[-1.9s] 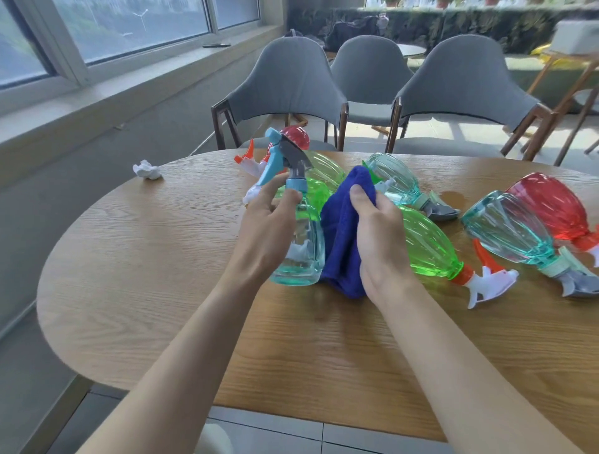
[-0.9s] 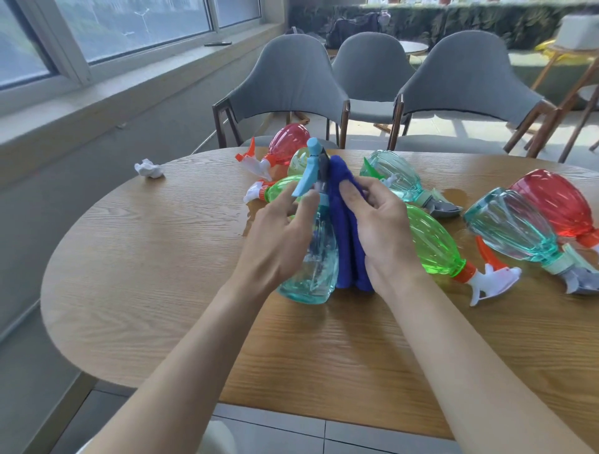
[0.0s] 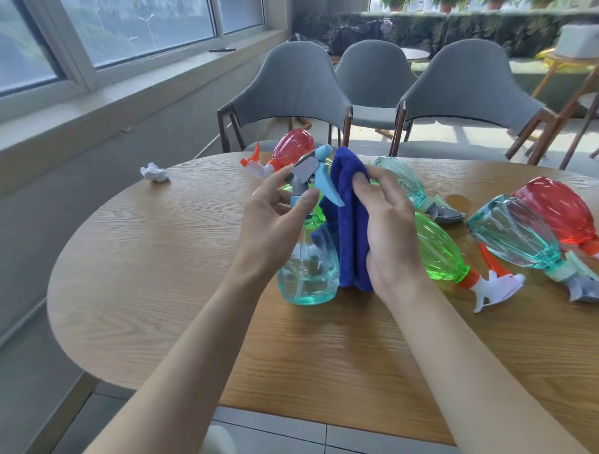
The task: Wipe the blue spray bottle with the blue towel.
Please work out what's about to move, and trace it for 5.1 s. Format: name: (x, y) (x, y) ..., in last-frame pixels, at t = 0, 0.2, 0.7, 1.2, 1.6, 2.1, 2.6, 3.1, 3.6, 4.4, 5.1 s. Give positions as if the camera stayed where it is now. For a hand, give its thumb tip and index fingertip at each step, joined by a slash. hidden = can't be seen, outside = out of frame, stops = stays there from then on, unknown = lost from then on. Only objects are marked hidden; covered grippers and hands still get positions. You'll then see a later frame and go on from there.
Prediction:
blue spray bottle: (308, 248) (307, 249) (309, 251) (311, 253) (308, 266) (303, 272) (299, 277) (301, 276) (307, 271) (301, 238) (325, 246)
blue towel: (351, 221) (349, 218) (345, 229) (346, 242) (337, 231) (332, 238) (329, 243) (331, 241) (340, 242) (342, 232) (350, 232)
left hand: (318, 188)/(297, 164) (321, 187)/(299, 157) (324, 189)/(297, 163) (318, 203)/(298, 171) (325, 215)/(313, 179) (321, 216)/(314, 180) (317, 218)/(324, 188) (316, 224)/(325, 196) (328, 218)/(325, 183) (296, 182)/(275, 158) (319, 189)/(302, 159)
right hand: (355, 175)/(343, 175) (348, 173)/(338, 172) (343, 182)/(336, 173) (341, 198)/(336, 188) (340, 189)/(338, 174) (326, 204)/(315, 187) (323, 197)/(311, 180) (320, 199)/(306, 181) (334, 190)/(322, 171) (335, 195)/(340, 196) (327, 190)/(352, 191)

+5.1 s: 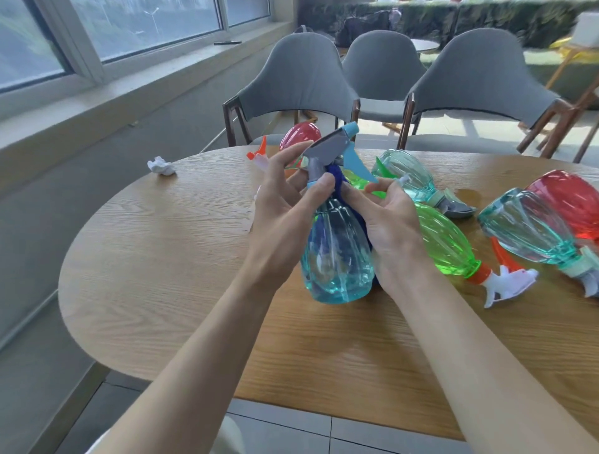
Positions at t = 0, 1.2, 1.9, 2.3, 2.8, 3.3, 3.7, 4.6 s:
blue spray bottle: (333, 239) (329, 234) (328, 235) (318, 230) (299, 228) (272, 227) (269, 220) (307, 229)
blue towel: (358, 225) (357, 234) (353, 235) (344, 222) (336, 238) (318, 241) (327, 232) (332, 229)
left hand: (328, 181)/(310, 150) (323, 182)/(312, 147) (325, 180)/(305, 145) (323, 177)/(295, 137) (306, 177)/(270, 147) (270, 171)/(262, 152) (275, 177)/(259, 167) (303, 209)/(311, 178)
right hand: (336, 182)/(361, 183) (337, 181)/(349, 181) (328, 183)/(342, 175) (343, 187)/(350, 186) (332, 189)/(329, 187) (317, 228)/(300, 200) (335, 217)/(322, 193) (332, 195)/(318, 208)

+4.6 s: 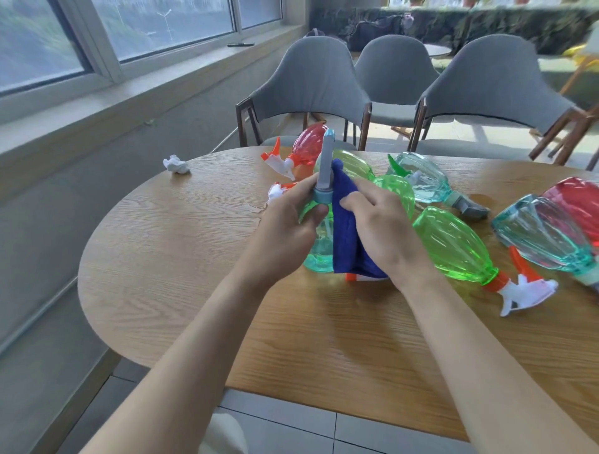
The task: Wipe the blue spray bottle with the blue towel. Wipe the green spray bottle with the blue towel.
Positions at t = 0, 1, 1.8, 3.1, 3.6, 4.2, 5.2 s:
blue spray bottle: (322, 229) (313, 205) (311, 205) (252, 187) stops
blue towel: (347, 229) (342, 240) (345, 244) (327, 235) (356, 244) (347, 251) (358, 247)
green spray bottle: (307, 201) (307, 201) (307, 201) (307, 201) (307, 201) (325, 190) (344, 180)
left hand: (319, 209)/(327, 179) (325, 206)/(313, 174) (328, 209)/(315, 182) (285, 193)/(260, 193) (348, 199)/(331, 169) (330, 184)/(286, 187) (333, 197)/(308, 187)
right hand: (348, 196)/(335, 209) (341, 204)/(335, 189) (346, 206)/(335, 191) (331, 199)/(320, 179) (368, 203)/(358, 185) (354, 212)/(341, 201) (365, 216)/(360, 202)

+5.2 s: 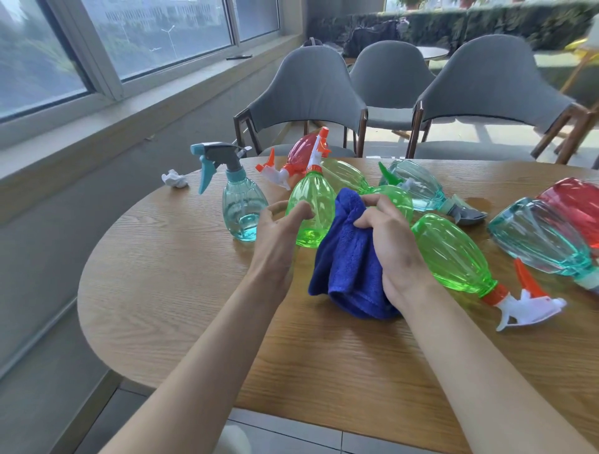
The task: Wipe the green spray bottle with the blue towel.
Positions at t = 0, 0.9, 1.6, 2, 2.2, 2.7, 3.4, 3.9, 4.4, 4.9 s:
blue towel: (349, 257) (339, 231) (341, 230) (351, 228) (356, 230) (343, 231) (351, 241) (356, 240) (365, 235) (365, 238)
green spray bottle: (312, 201) (303, 198) (309, 201) (314, 199) (323, 196) (310, 191) (331, 182) (345, 190) (345, 198) (348, 194)
left hand: (321, 209)/(299, 198) (301, 201)/(307, 203) (332, 206)/(305, 187) (344, 199)/(311, 178) (352, 199)/(313, 180) (326, 193)/(325, 182) (323, 195)/(332, 185) (327, 195)/(327, 171) (334, 191)/(345, 195) (333, 186)/(344, 196)
right hand: (355, 226)/(349, 212) (329, 242)/(338, 185) (346, 214)/(314, 196) (361, 209)/(325, 188) (359, 209)/(330, 180) (346, 216)/(321, 179) (358, 179)/(346, 167) (375, 183)/(364, 175) (378, 167)/(347, 188) (375, 168)/(345, 188)

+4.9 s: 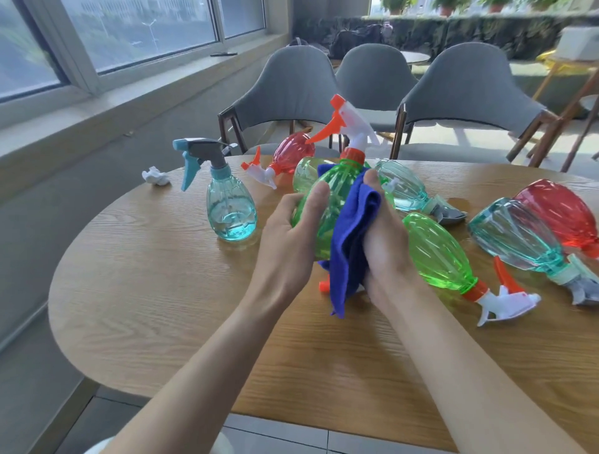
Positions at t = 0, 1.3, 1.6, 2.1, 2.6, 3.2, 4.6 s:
blue towel: (351, 236) (337, 249) (352, 240) (343, 251) (343, 242) (325, 249) (353, 243)
green spray bottle: (335, 192) (327, 194) (340, 201) (326, 202) (324, 194) (313, 192) (328, 201)
left hand: (320, 183)/(330, 194) (329, 197)/(317, 185) (328, 192)/(332, 204) (302, 180)/(328, 195) (334, 197)/(324, 193) (315, 181)/(321, 205) (303, 181)/(336, 189)
right hand: (361, 167)/(331, 186) (346, 176)/(334, 187) (369, 166)/(351, 198) (347, 165)/(324, 201) (351, 178)/(334, 202) (329, 178)/(321, 194) (353, 168)/(316, 195)

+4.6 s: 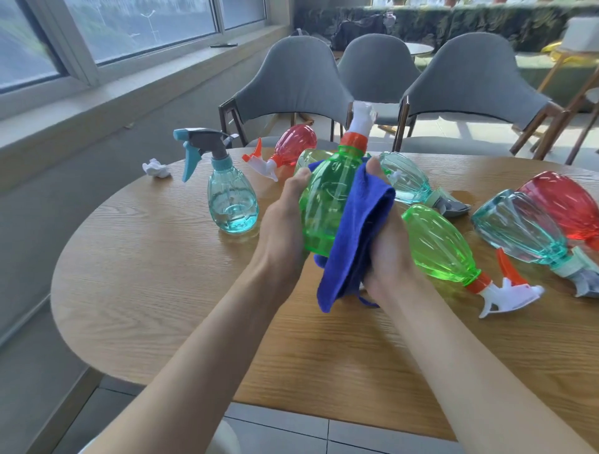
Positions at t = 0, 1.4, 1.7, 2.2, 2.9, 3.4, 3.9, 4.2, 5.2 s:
blue towel: (356, 234) (330, 246) (357, 235) (319, 234) (325, 241) (325, 236) (340, 235) (316, 242) (309, 231)
green spray bottle: (330, 192) (324, 181) (353, 168) (315, 169) (319, 171) (314, 169) (320, 175) (305, 177) (282, 180)
left hand: (306, 171)/(339, 180) (284, 163)/(307, 176) (346, 189)/(333, 161) (286, 151)/(330, 166) (296, 169)/(335, 183) (311, 166)/(321, 175) (333, 181)/(332, 171) (317, 177)/(333, 189) (305, 180)/(314, 195)
right hand: (357, 157)/(318, 186) (321, 187)/(327, 202) (351, 170)/(355, 178) (315, 187)/(322, 173) (328, 176)/(326, 180) (329, 183)/(331, 172) (353, 165)/(327, 198) (307, 190)/(317, 165) (303, 204)/(314, 167)

